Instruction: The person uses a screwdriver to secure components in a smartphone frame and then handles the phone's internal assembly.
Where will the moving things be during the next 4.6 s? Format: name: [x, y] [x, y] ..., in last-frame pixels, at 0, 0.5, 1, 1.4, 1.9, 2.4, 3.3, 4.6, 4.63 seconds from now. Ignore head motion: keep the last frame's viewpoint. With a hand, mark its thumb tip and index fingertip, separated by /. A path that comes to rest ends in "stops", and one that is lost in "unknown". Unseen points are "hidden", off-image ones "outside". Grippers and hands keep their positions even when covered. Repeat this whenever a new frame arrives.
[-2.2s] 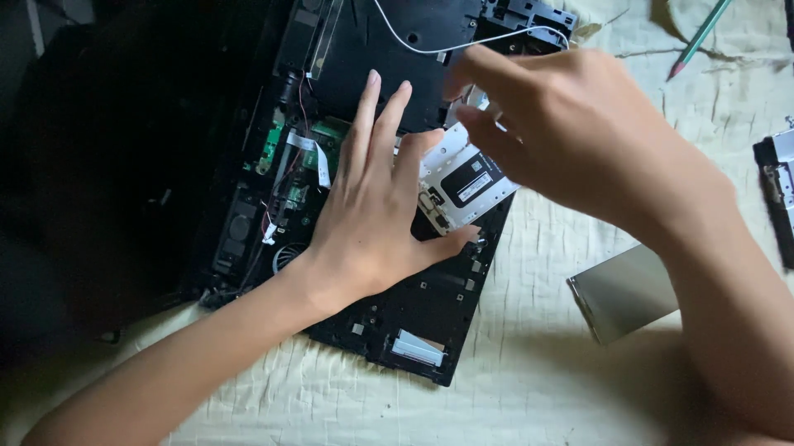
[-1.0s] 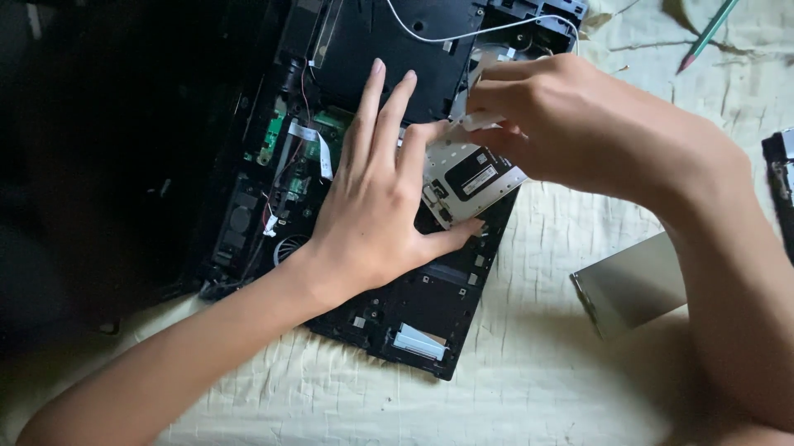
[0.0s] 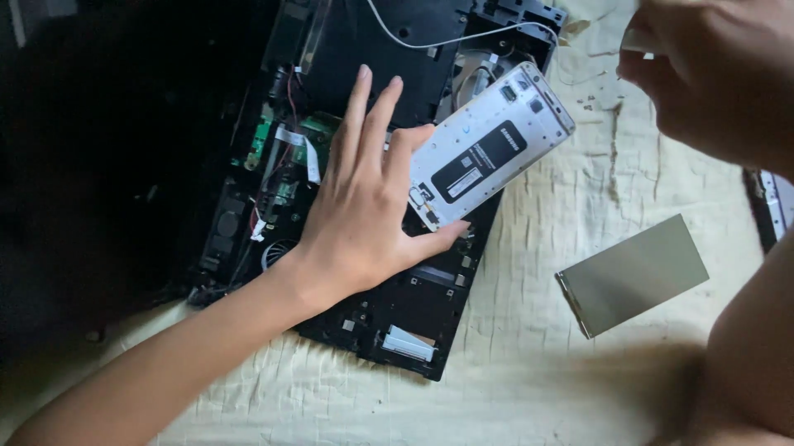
white Samsung smartphone frame: [485, 147] [484, 145] [486, 146] [479, 157] stops
small white screwdriver: [641, 42] [631, 31] [532, 56] [492, 83] [496, 85] [484, 104] [472, 105] [481, 103] [481, 103]
left hand: [459, 221]/[423, 130] [458, 219]/[421, 131] [462, 218]/[425, 130] [465, 221]/[429, 130] [471, 220]/[426, 134] [476, 221]/[427, 128] [475, 219]/[425, 131] [470, 224]/[426, 130] [471, 224]/[426, 129]
right hand: [632, 61]/[624, 48] [626, 47]/[622, 68] [649, 61]/[649, 63] [475, 86]/[474, 77] [465, 71]/[473, 64] [473, 98]/[447, 58] [457, 98]/[446, 61] stops

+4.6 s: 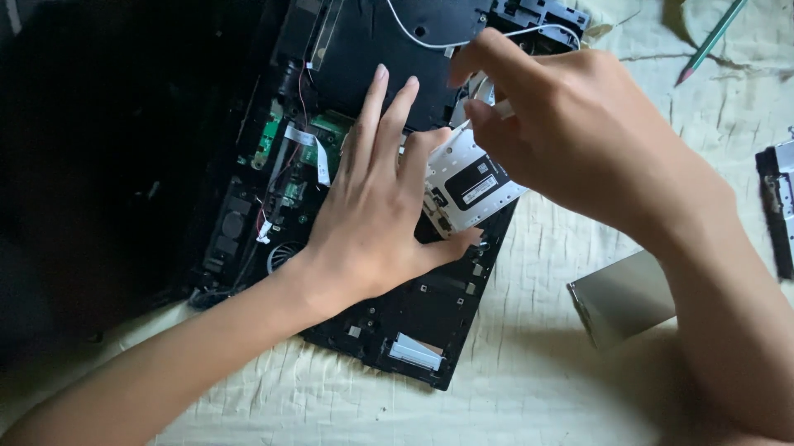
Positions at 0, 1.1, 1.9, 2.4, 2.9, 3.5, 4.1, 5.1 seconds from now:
small white screwdriver: [499, 110] [484, 116] [482, 115] [450, 134] [478, 115] [464, 128] [460, 138] [464, 126]
right hand: [477, 104]/[465, 67] [469, 86]/[472, 70] [461, 80]/[478, 80] [450, 91]/[431, 76] [452, 74]/[464, 61] [486, 110]/[467, 57] [496, 113]/[477, 61] [469, 105]/[474, 90]

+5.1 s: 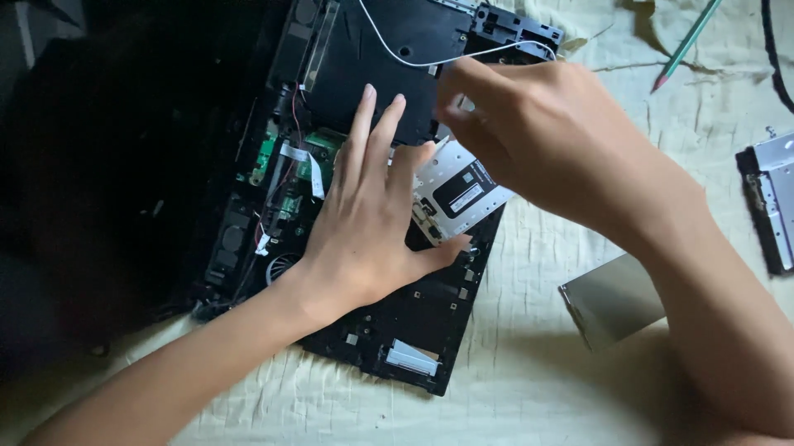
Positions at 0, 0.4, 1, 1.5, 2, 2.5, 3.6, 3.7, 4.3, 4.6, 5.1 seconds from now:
white Samsung smartphone frame: [473, 177] [471, 177] [475, 174] [484, 170] [467, 181] [450, 189] [459, 184] [458, 183] [466, 159] [462, 158] [453, 155]
small white screwdriver: [447, 139] [473, 124] [480, 121] [525, 76] [456, 129] [435, 141] [432, 136] [433, 136] [453, 114] [449, 116] hidden
left hand: [468, 238]/[425, 150] [476, 237]/[427, 151] [472, 237]/[428, 154] [471, 237]/[430, 149] [467, 237]/[421, 154] [470, 233]/[420, 155] [465, 231]/[417, 150] [465, 228]/[419, 147] [421, 207]/[409, 108] [415, 201]/[402, 104] [430, 199]/[442, 170]
right hand: [451, 119]/[454, 105] [462, 117]/[446, 82] [449, 116]/[456, 98] [499, 112]/[514, 79] [463, 137]/[459, 133] [463, 138]/[466, 126] [447, 129]/[444, 110] [440, 138]/[443, 112] [463, 99]/[460, 83] [457, 105]/[459, 88] [490, 103]/[494, 90]

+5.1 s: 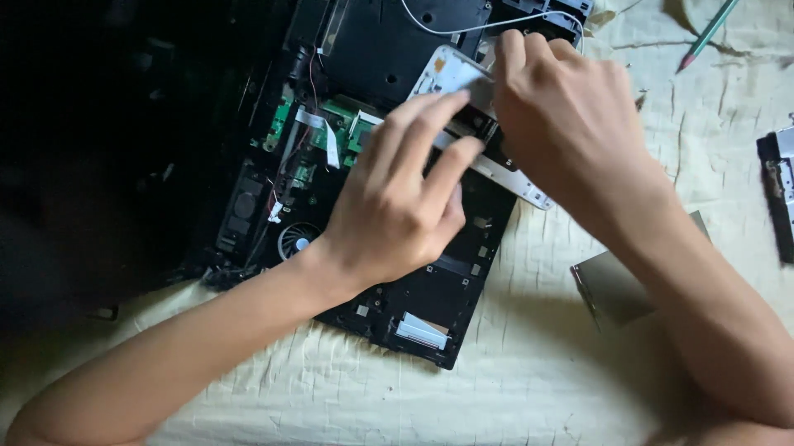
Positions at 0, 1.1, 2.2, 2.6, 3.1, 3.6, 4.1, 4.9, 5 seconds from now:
white Samsung smartphone frame: [481, 126] [472, 149] [493, 137] [493, 131] stops
small white screwdriver: hidden [507, 138] [618, 79] [658, 57] [602, 147] [537, 252] [533, 222] [528, 203] [526, 202]
left hand: [453, 173]/[469, 142] [464, 169]/[418, 77] [511, 226]/[489, 115] [504, 224]/[501, 118] [500, 220]/[520, 126] [498, 215]/[476, 99] [471, 182]/[462, 101] [469, 187]/[467, 106] [468, 187]/[467, 106]
right hand: [521, 76]/[527, 61] [523, 130]/[525, 113] [638, 101]/[628, 98] [671, 65]/[673, 83] [700, 28]/[696, 50] [526, 276]/[519, 272] [528, 241]/[528, 243] [520, 220]/[532, 225] [517, 219]/[534, 229]

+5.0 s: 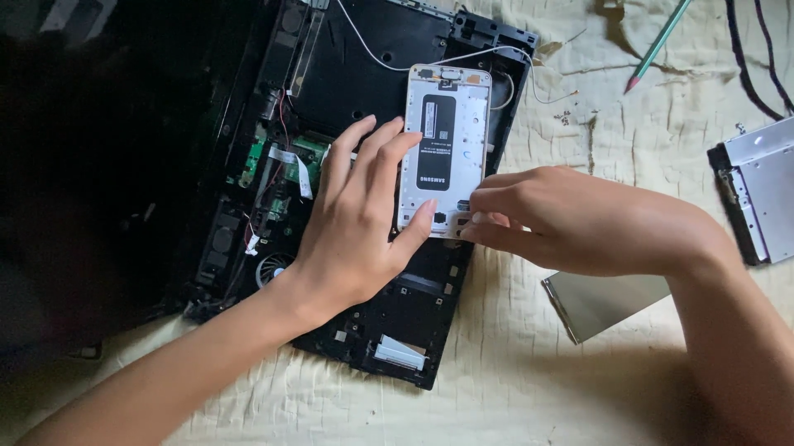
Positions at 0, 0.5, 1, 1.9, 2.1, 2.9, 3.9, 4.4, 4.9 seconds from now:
small white screwdriver: [484, 218] [482, 217] [482, 217] [473, 210] [473, 211] [473, 209] stops
right hand: [476, 235]/[495, 243] [474, 234]/[492, 240] [472, 235]/[481, 236] [464, 232]/[494, 238] [462, 230]/[496, 240] [460, 228]/[495, 238] [462, 224]/[488, 233] stops

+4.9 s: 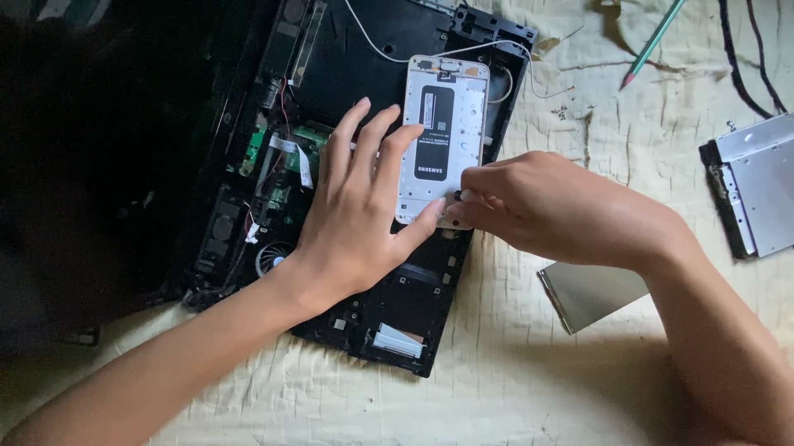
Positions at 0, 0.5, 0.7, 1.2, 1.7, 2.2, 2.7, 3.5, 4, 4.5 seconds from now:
white Samsung smartphone frame: [443, 141] [443, 142] [444, 143] [447, 145] [439, 153] [397, 129] [401, 128] [394, 121] [396, 127] [398, 128]
small white screwdriver: [471, 196] [478, 188] [496, 182] [492, 207] [446, 215] [546, 137] [558, 98] [530, 115] [513, 116] [516, 121]
left hand: [433, 204]/[415, 126] [442, 216]/[421, 129] [451, 227]/[420, 130] [453, 230]/[428, 133] [455, 237]/[423, 132] [405, 192]/[421, 131] [440, 199]/[453, 146] [431, 203]/[452, 137] [426, 204]/[453, 139] [425, 206]/[452, 140]
right hand: [458, 212]/[487, 227] [470, 209]/[481, 208] [489, 202]/[502, 206] [485, 228]/[488, 223] [444, 235]/[454, 236] [530, 148]/[519, 144] [526, 105]/[537, 102] [490, 111]/[510, 107] [493, 118]/[488, 79] [488, 110]/[484, 91]

